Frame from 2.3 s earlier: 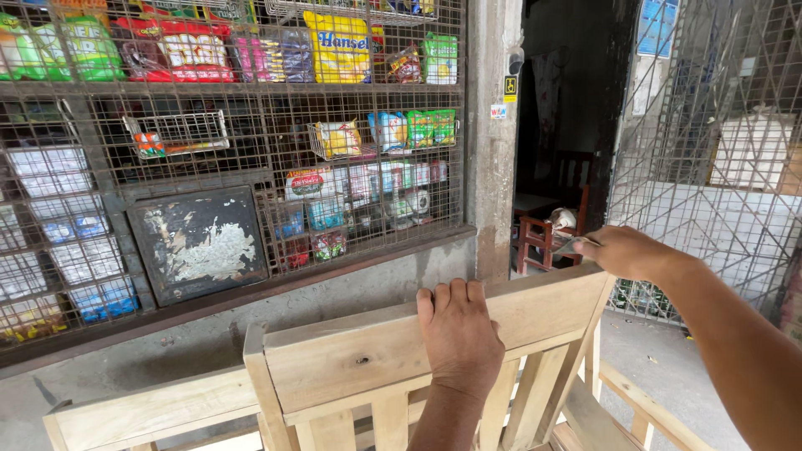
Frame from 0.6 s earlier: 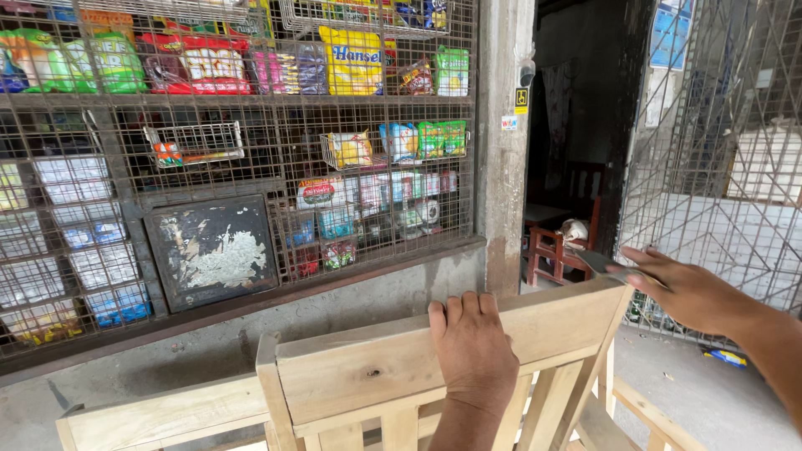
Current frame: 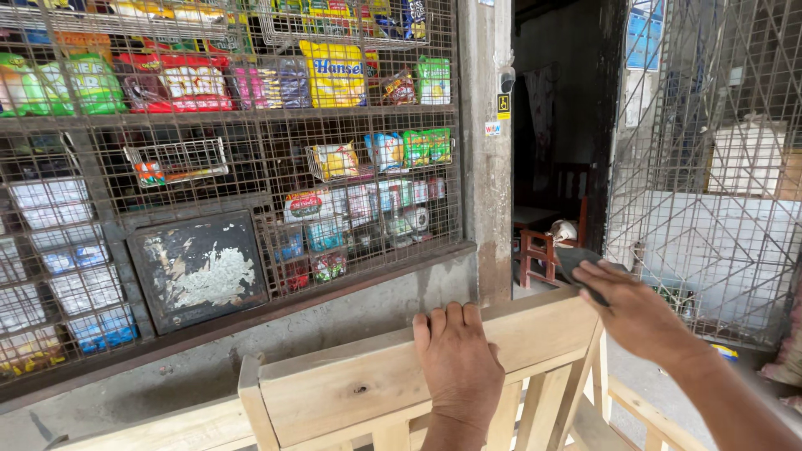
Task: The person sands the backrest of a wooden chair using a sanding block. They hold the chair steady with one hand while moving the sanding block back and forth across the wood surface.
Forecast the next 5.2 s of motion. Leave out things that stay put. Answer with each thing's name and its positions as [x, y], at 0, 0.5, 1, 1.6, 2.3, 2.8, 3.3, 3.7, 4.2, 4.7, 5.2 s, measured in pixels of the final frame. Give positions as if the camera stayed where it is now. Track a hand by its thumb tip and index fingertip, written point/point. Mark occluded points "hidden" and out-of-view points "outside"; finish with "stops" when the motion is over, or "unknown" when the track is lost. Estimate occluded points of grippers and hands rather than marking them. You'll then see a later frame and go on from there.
dark gray sandpaper pad: [584, 269] [612, 277] [569, 289] [576, 287] [533, 300] [511, 306] [530, 296] [523, 295] [521, 291] [533, 287] [564, 289]
left hand: [491, 347]/[470, 319] [486, 347]/[465, 317] [487, 344]/[468, 318] [471, 348]/[448, 317] stops
right hand: [578, 293]/[569, 266] [597, 304]/[582, 269] [545, 318]/[533, 286] [572, 333]/[566, 280] [552, 333]/[521, 290] [546, 331]/[509, 293] [547, 313]/[522, 285] [537, 310]/[520, 285] [535, 305]/[517, 281] [549, 321]/[521, 275] [564, 327]/[561, 284]

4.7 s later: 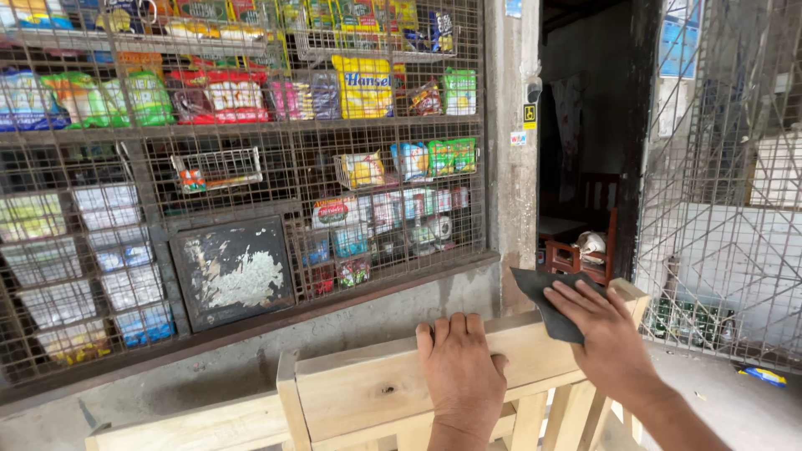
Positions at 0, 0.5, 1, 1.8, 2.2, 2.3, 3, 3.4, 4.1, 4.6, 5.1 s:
dark gray sandpaper pad: [560, 299] [593, 303] [623, 301] [619, 269] [624, 265] [632, 276] [650, 282] [646, 284] [641, 283] [641, 294] [618, 310]
right hand: [576, 335]/[548, 287] [593, 342]/[590, 298] [616, 339]/[626, 306] [627, 310]/[627, 270] [629, 300]/[639, 280] [636, 311]/[649, 292] [668, 284]/[665, 288] [666, 278]/[668, 287] [663, 280]/[667, 291] [642, 320]/[647, 304] [594, 348]/[621, 317]

